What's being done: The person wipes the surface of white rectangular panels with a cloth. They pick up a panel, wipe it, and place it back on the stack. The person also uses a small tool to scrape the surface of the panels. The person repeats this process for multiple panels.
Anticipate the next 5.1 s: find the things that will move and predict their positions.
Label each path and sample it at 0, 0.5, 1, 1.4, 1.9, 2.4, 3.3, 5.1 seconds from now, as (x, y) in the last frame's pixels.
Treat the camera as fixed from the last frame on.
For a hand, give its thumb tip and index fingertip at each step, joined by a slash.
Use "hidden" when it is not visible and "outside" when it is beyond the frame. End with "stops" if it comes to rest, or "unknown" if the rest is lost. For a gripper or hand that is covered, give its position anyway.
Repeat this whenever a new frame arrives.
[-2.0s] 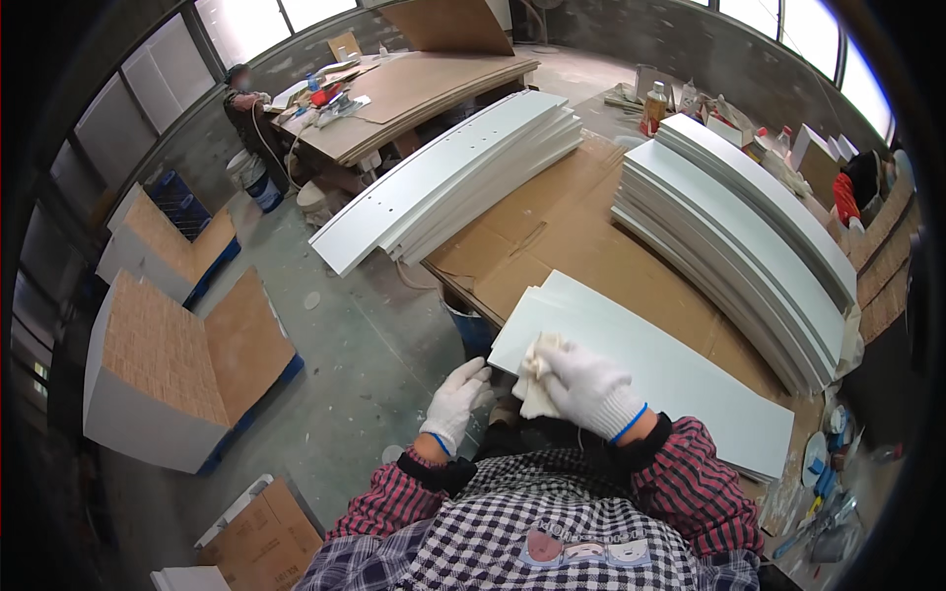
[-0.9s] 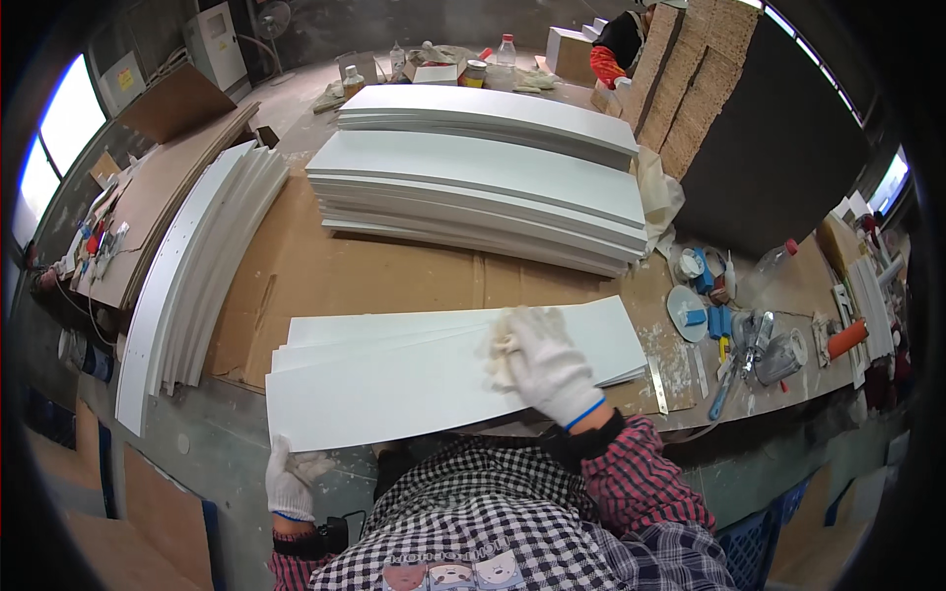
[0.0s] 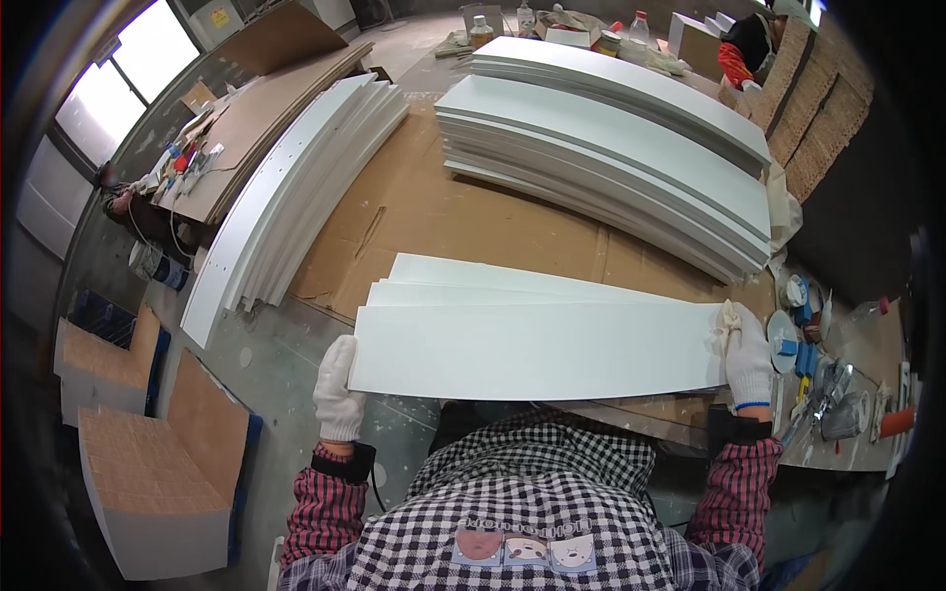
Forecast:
white panel with groove and drilled holes: (550, 352) (546, 403) (545, 372) (527, 369) (510, 374) (499, 383) (507, 365) (555, 365)
cream wiping cloth: (727, 325) (740, 332) (760, 290) (570, 349) (426, 364) (359, 414) (345, 396) (742, 343)
left hand: (364, 370)/(349, 342) (355, 439)/(332, 405) (334, 416)/(344, 398) (344, 399)/(368, 389) (307, 413)/(369, 391) (323, 418)/(378, 391) (390, 431)/(390, 394) (379, 429)/(385, 406)
right hand: (738, 330)/(738, 308) (751, 329)/(746, 311) (775, 288)/(778, 258) (580, 352)/(571, 321) (455, 368)/(432, 349) (402, 415)/(371, 403) (378, 396)/(371, 389) (752, 336)/(755, 315)

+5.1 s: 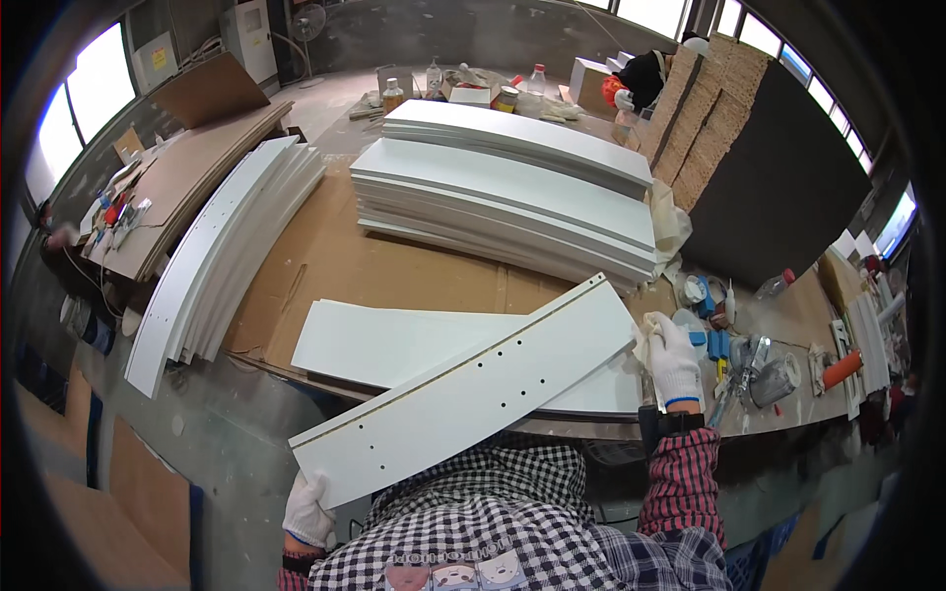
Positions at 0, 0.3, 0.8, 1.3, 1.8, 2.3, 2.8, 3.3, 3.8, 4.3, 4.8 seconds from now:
white panel with groove and drilled holes: (473, 396) (466, 401) (459, 391) (461, 378) (455, 374) (455, 391) (453, 393) (449, 394) (450, 395) stops
cream wiping cloth: (646, 343) (521, 386) (607, 344) (465, 408) (637, 348) stops
small blue scraper tool: (696, 338) (696, 338) (696, 338) (696, 338) (696, 338) (696, 338) (696, 340) (659, 324) (643, 319) (640, 317) (697, 341)
left hand: (320, 476)/(321, 455) (310, 471)/(314, 452) (285, 454)/(308, 443) (351, 419)/(378, 411) (295, 429)/(311, 412) (324, 421)/(345, 410) (321, 422)/(342, 414) (325, 425)/(347, 420) (326, 425)/(347, 419) (325, 425)/(348, 418) (334, 423)/(358, 416)
right hand: (655, 335)/(654, 317) (535, 384)/(533, 371) (616, 342)/(617, 330) (472, 412)/(471, 406) (611, 363)/(621, 332) (698, 352)/(700, 347) (687, 342)/(702, 344) (657, 334)/(660, 321) (636, 329)/(641, 313) (637, 328)/(643, 311) (696, 337)/(714, 323)

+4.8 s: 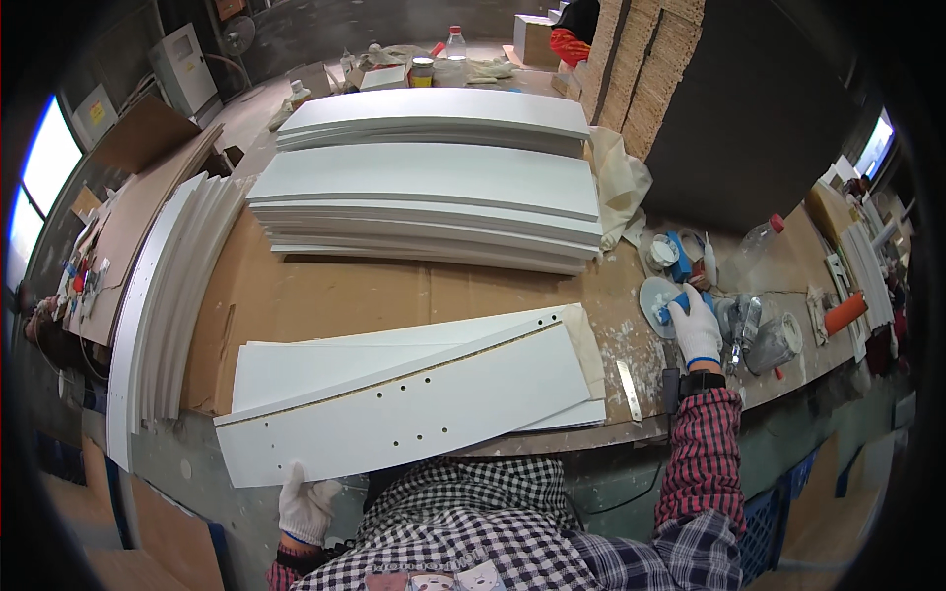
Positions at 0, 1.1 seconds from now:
white panel with groove and drilled holes: (406, 409) (349, 417)
cream wiping cloth: (585, 347) (387, 430)
small blue scraper tool: (674, 307) (643, 344)
right hand: (672, 303)/(692, 282) (423, 428)/(403, 411)

